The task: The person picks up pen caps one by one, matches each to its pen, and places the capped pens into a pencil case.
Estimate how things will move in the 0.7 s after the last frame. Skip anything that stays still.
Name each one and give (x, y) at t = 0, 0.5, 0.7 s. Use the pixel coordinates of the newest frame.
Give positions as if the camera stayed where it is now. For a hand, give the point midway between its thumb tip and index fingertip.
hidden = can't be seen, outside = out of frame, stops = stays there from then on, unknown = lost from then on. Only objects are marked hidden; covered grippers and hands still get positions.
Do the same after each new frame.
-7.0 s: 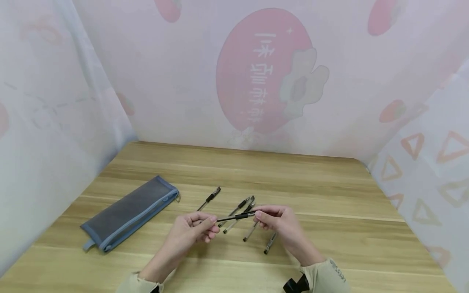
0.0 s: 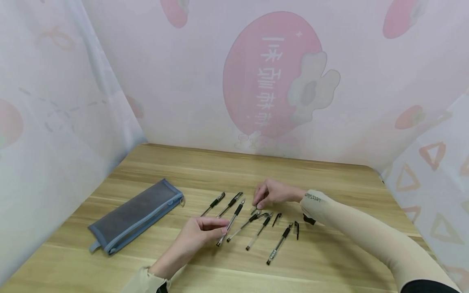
clear pen cap with black clip: (254, 209) (254, 202) (258, 193)
right hand: (249, 206) (251, 201) (255, 192)

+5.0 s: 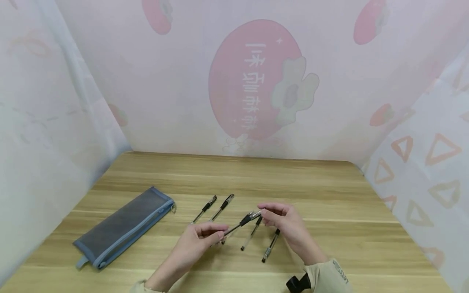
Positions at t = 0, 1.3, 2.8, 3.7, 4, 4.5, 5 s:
black gel pen: (238, 226) (232, 217) (233, 218) (234, 216) (234, 217) (237, 219) (239, 216)
left hand: (220, 230) (204, 212) (206, 214) (207, 214) (207, 215) (211, 220) (213, 220)

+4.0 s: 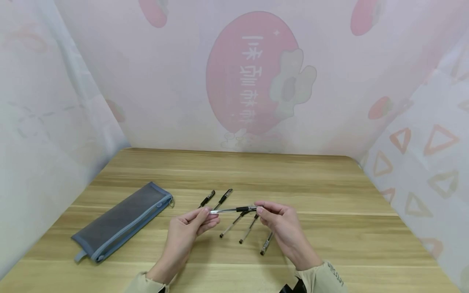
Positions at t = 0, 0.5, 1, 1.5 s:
black gel pen: (232, 210) (236, 212) (237, 210) (242, 207)
clear pen cap with black clip: (253, 208) (255, 207) (255, 205) (258, 196)
left hand: (205, 208) (209, 213) (211, 214) (222, 218)
right hand: (250, 206) (252, 204) (252, 201) (253, 193)

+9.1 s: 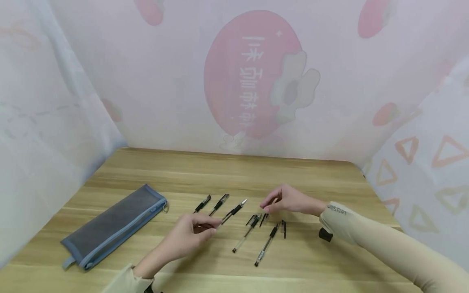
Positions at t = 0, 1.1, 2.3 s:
clear pen cap with black clip: (250, 220) (247, 215) (281, 196)
right hand: (256, 208) (244, 214) (276, 198)

